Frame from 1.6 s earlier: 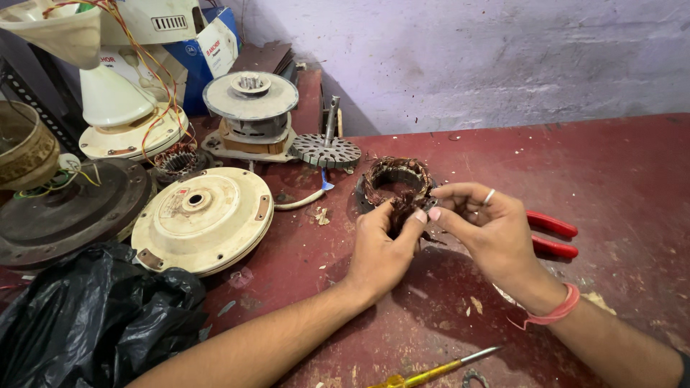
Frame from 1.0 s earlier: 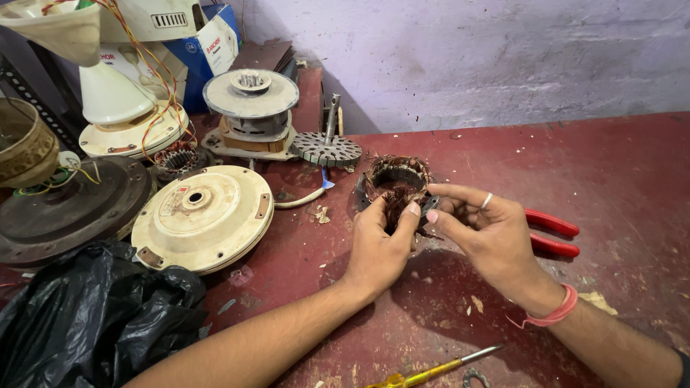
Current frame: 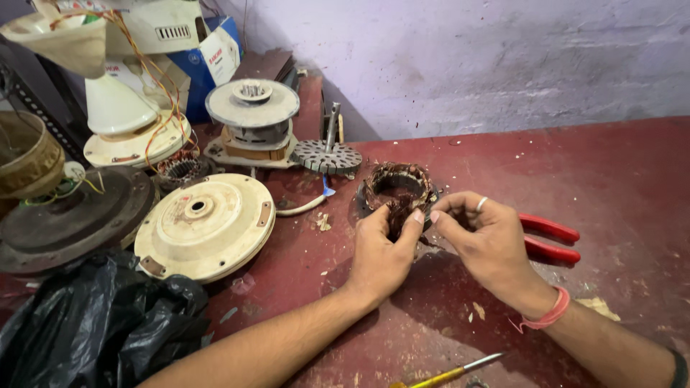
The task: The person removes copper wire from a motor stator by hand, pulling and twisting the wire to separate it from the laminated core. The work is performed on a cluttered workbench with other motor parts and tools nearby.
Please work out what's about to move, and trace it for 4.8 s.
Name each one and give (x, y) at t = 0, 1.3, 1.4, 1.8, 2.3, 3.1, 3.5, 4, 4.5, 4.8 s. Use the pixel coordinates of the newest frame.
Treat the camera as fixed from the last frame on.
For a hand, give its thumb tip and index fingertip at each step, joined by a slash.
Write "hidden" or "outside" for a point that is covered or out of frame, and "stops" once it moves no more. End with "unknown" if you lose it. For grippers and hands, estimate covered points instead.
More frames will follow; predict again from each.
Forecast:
bunch of copper wire: (400, 210) (393, 203) stops
left hand: (418, 213)/(418, 223) (414, 198)/(419, 196) stops
right hand: (436, 217)/(433, 214) (433, 220)/(430, 190) (433, 222)/(430, 191) (429, 230)/(423, 199) (434, 226)/(429, 195) (429, 231)/(425, 199) (430, 231)/(426, 199) (433, 229)/(428, 191) stops

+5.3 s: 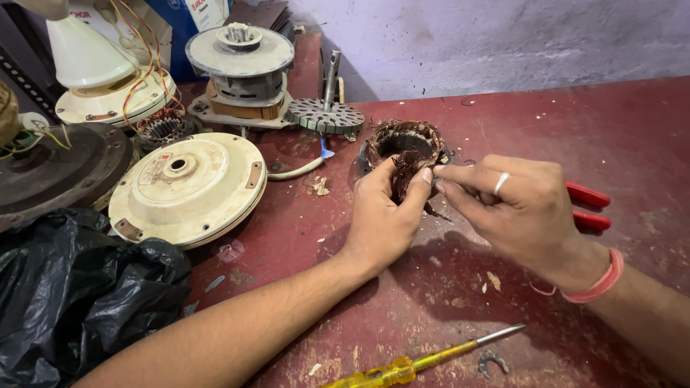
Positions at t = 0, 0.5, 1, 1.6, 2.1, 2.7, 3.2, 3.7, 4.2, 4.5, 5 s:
bunch of copper wire: (408, 171) (412, 174) (411, 173) (417, 178) (422, 179) (409, 173) (407, 171) (416, 176) (406, 171) stops
left hand: (428, 172)/(431, 169) (431, 174)/(434, 175) (432, 177)/(435, 176) (436, 180)/(437, 184) (440, 183)/(438, 190) (428, 175)/(428, 184) (425, 175)/(429, 173) (431, 180)/(433, 181) (424, 175)/(427, 178) (427, 177)/(427, 182) (423, 173)/(429, 170)
right hand: (447, 188)/(442, 169) (448, 187)/(450, 179) (456, 187)/(453, 169) (455, 190)/(448, 199) (455, 181)/(453, 197) (453, 194)/(450, 185) (451, 190)/(449, 176) (456, 192)/(453, 194) (453, 198)/(449, 185) (447, 197)/(441, 195) (454, 188)/(447, 167)

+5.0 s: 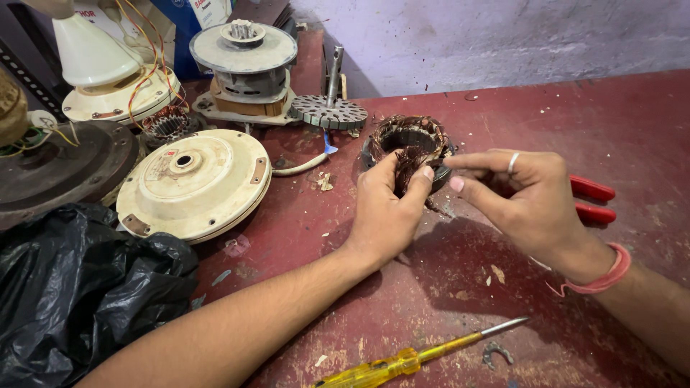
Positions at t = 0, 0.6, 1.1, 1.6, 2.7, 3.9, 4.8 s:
bunch of copper wire: (409, 166) (411, 167) (411, 167) (414, 170) (402, 164) (422, 172) (428, 176)
left hand: (427, 168)/(432, 165) (431, 170)/(434, 166) (429, 171)/(433, 169) (431, 173)/(434, 175) (422, 168)/(423, 173) (435, 177)/(433, 180) (438, 185)/(443, 175)
right hand: (458, 183)/(451, 162) (455, 190)/(446, 156) (457, 182)/(450, 165) (450, 193)/(440, 170) (452, 182)/(450, 164) (454, 193)/(454, 180) (455, 198)/(459, 191)

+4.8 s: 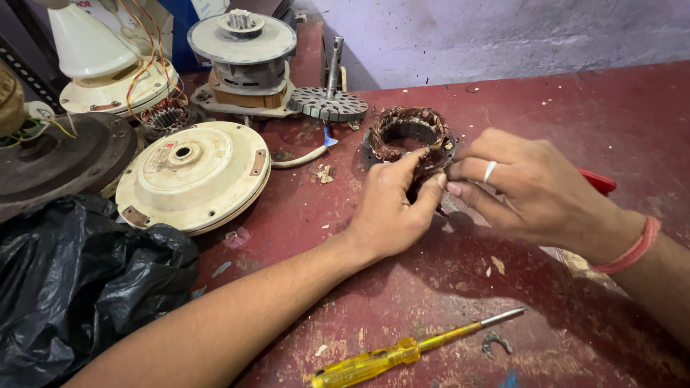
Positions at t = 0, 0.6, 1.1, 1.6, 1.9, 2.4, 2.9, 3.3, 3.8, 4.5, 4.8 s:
bunch of copper wire: (428, 168) (423, 166) (431, 169) (417, 161) (428, 168) (414, 162) (414, 161) (395, 144) (391, 138) (426, 155) (398, 145)
left hand: (439, 177)/(443, 167) (436, 172)/(433, 177) (442, 178)/(443, 168) (432, 169)/(431, 171) (438, 180)/(442, 168) (431, 169)/(431, 172) (427, 175)/(430, 178) (409, 145)/(407, 142) (407, 144)/(408, 131) (439, 172)/(435, 163) (420, 155)/(417, 136)
right hand: (456, 191)/(460, 184) (475, 174)/(457, 170) (455, 178)/(449, 179) (452, 185)/(452, 169) (454, 185)/(455, 198) (451, 186)/(451, 167) (462, 170)/(453, 181) (448, 171)/(441, 180) (457, 158)/(460, 149) (462, 159)/(457, 166) (472, 158)/(463, 135)

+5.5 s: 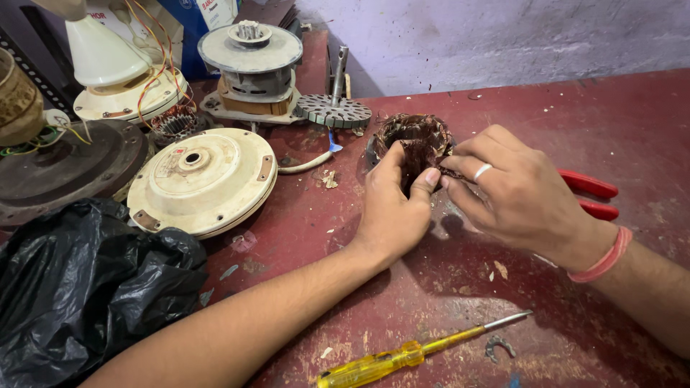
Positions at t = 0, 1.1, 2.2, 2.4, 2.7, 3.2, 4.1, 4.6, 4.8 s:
bunch of copper wire: (417, 161) (415, 156) (419, 160) (416, 161) (419, 160) (398, 157) stops
left hand: (432, 171)/(426, 157) (435, 164)/(430, 149) (436, 173)/(434, 161) (432, 172)/(435, 159) (428, 166)/(431, 162) (406, 159)/(420, 148) (416, 164)/(424, 171) (416, 160)/(419, 161) (419, 158)/(420, 162)
right hand: (447, 185)/(452, 165) (448, 170)/(452, 167) (448, 180)/(443, 185) (450, 186)/(443, 190) (448, 188)/(443, 182) (463, 151)/(455, 138) (438, 173)/(441, 146) (440, 172)/(438, 143) (444, 168)/(440, 159)

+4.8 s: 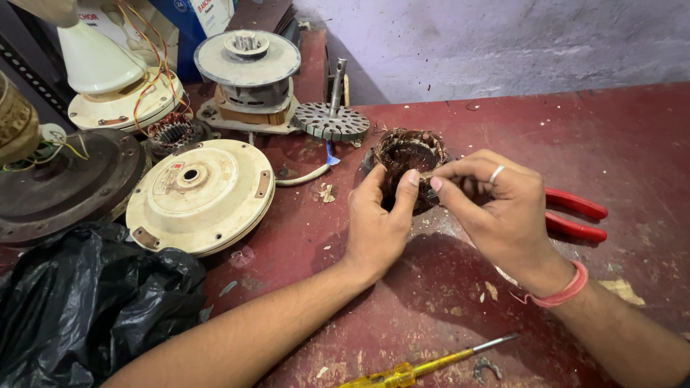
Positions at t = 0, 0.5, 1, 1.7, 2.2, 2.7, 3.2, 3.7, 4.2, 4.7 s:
left hand: (415, 172)/(417, 175) (409, 171)/(413, 171) (415, 177)/(420, 180) (413, 177)/(416, 172) (413, 177)/(418, 170) (416, 183)/(418, 186) (418, 183)/(419, 183) (414, 181)/(412, 181) (419, 178)/(421, 183) (424, 184)/(423, 180)
right hand: (440, 182)/(436, 173) (454, 179)/(447, 156) (437, 186)/(430, 159) (434, 191)/(429, 164) (435, 190)/(429, 165) (436, 186)/(432, 173) (437, 185)/(434, 171) (431, 191)/(427, 176) (433, 191)/(428, 176) (454, 176)/(445, 184)

